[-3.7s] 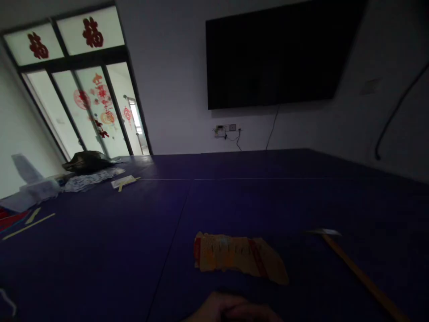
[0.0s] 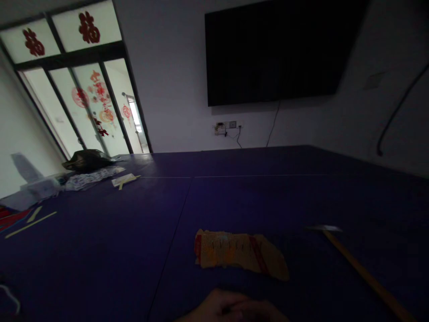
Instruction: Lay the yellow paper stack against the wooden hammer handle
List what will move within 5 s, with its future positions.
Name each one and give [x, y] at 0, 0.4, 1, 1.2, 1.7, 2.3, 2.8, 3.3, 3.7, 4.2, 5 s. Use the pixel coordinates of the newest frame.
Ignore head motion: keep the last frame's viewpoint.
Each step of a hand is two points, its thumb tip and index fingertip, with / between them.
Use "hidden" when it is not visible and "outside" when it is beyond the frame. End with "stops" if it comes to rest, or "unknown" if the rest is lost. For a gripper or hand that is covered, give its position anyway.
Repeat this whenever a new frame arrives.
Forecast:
left hand: [247, 319]/outside [247, 318]/outside [251, 317]/outside [249, 316]/outside [248, 320]/outside [247, 319]/outside [248, 321]/outside outside outside [236, 280]/[238, 270] [232, 267]/[232, 267]

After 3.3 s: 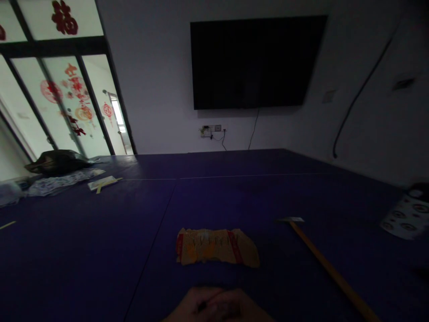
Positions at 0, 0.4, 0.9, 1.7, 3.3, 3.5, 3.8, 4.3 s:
yellow paper stack with red stripes: [217, 247] [217, 247] [217, 247] [217, 246] [295, 273] [304, 275] [309, 278] [311, 279]
left hand: [221, 308]/[228, 318] [224, 308]/[230, 312] [214, 273]/[217, 264] [213, 262]/[213, 262] [266, 267]/[276, 268] [276, 272]/[284, 272] [281, 272]/[288, 273] [281, 270]/[291, 267]

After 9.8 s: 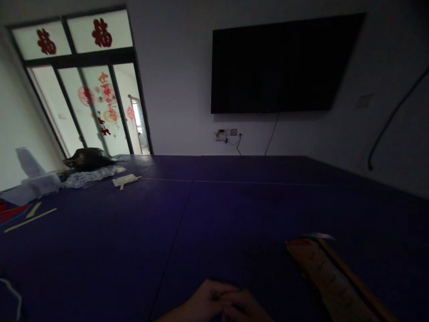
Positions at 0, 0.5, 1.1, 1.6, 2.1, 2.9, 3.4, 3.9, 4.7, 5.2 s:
left hand: [237, 306]/[244, 313] [239, 312]/[246, 309] [238, 309]/[246, 313] [238, 311]/[246, 312] [238, 311]/[246, 310] [239, 313]/[245, 312] [238, 316]/[246, 304] [230, 312]/[236, 292] stops
right hand: [221, 308]/outside [221, 309]/outside [222, 312]/outside [221, 311]/[218, 321] [223, 311]/[218, 319] [221, 313]/outside [223, 314]/[215, 321] unknown

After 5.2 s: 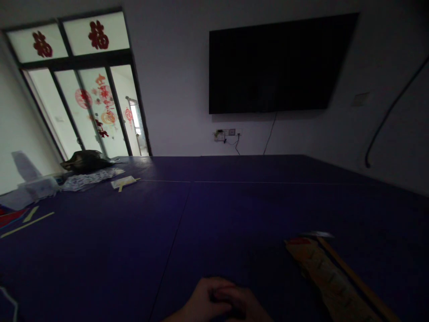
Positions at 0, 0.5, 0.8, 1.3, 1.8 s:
left hand: [232, 315]/[237, 295] [232, 315]/[238, 295] [234, 316]/[239, 297] [232, 315]/[239, 297] [234, 305]/[238, 293]
right hand: outside/[216, 299] outside/[215, 298] outside/[215, 298] [222, 312]/[211, 304] [228, 301]/[218, 297]

